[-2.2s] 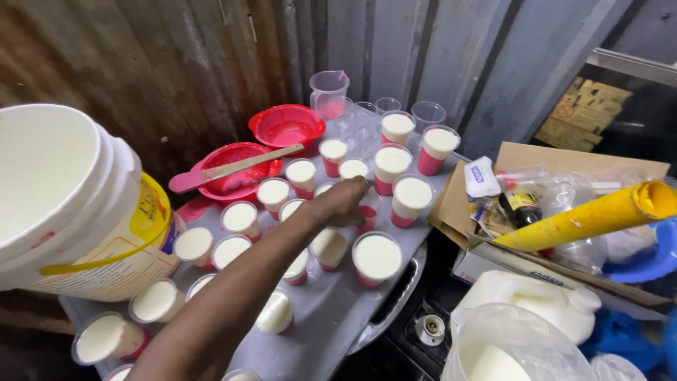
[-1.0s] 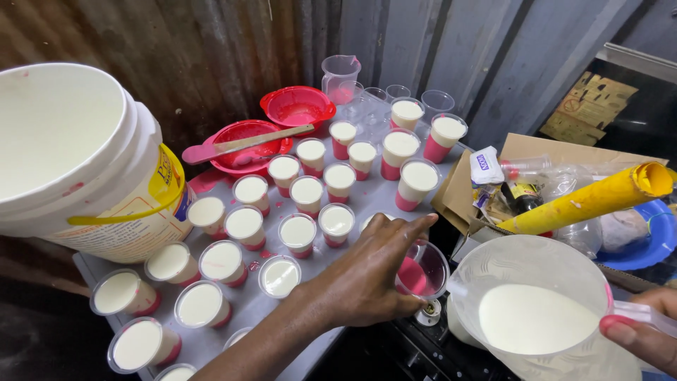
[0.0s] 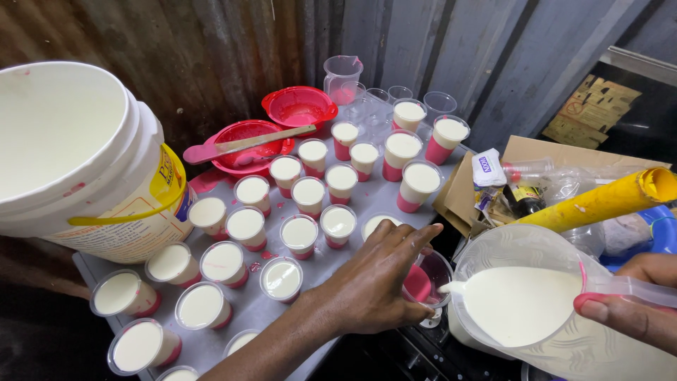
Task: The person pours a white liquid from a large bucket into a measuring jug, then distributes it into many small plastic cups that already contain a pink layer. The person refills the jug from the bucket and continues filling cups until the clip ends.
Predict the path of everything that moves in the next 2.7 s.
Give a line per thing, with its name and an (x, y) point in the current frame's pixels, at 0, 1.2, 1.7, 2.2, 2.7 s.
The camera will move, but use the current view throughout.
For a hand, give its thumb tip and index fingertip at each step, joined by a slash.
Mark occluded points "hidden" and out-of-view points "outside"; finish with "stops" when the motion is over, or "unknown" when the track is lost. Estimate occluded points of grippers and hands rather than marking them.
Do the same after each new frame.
clear measuring jug of white liquid: (529, 296) (524, 289) (520, 287) stops
right hand: (577, 307)/(612, 325) (573, 299)/(613, 313) (568, 294)/(607, 305) stops

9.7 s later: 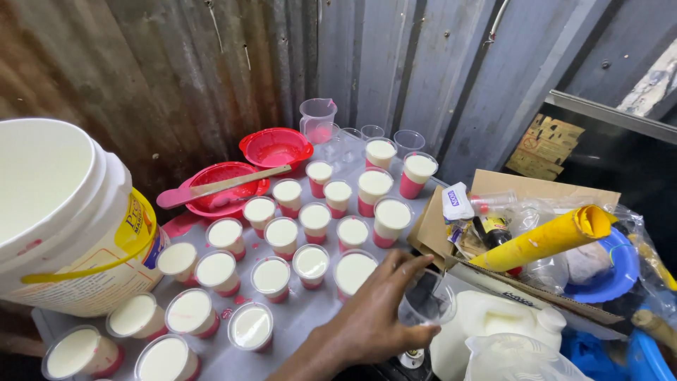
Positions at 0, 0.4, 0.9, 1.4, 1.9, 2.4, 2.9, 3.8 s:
small clear plastic cup: (427, 301) (433, 350) (436, 374) (432, 379) (429, 379) (429, 376) (426, 377) (421, 373)
left hand: (436, 331)/(431, 256) outside/(436, 301) outside/(446, 330) outside/(441, 336) outside/(436, 340) outside/(435, 337) outside/(433, 336) outside/(426, 334)

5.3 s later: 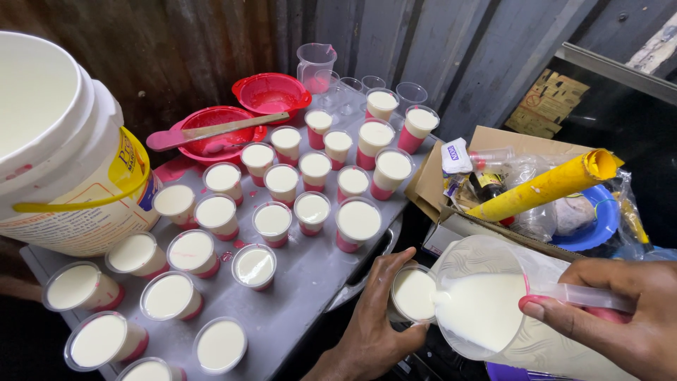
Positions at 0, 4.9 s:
clear measuring jug of white liquid: (493, 303) (564, 354)
small clear plastic cup: (414, 294) (320, 253)
left hand: (422, 324)/(415, 251) (465, 311)/(460, 244)
right hand: (527, 306)/(568, 326) outside

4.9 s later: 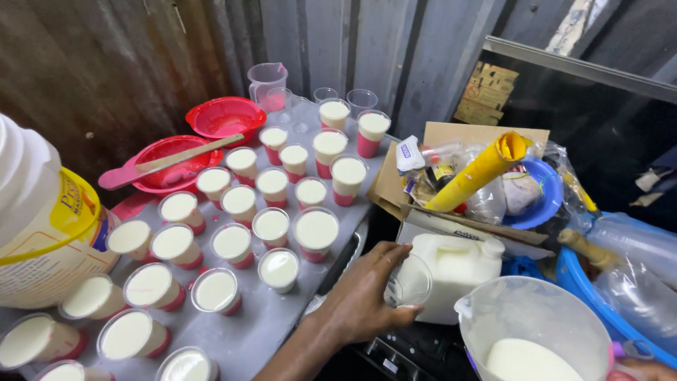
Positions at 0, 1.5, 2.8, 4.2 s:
clear measuring jug of white liquid: (534, 336) (491, 314) (485, 313) (480, 308)
small clear plastic cup: (407, 282) (415, 307) (413, 305) (405, 307)
left hand: (419, 311)/(410, 246) (428, 343)/(422, 266) (427, 343)/(413, 261) (424, 341)/(401, 257)
right hand: (607, 374)/(604, 371) (532, 308)/(554, 318) (512, 307)/(543, 314) (503, 301)/(534, 306)

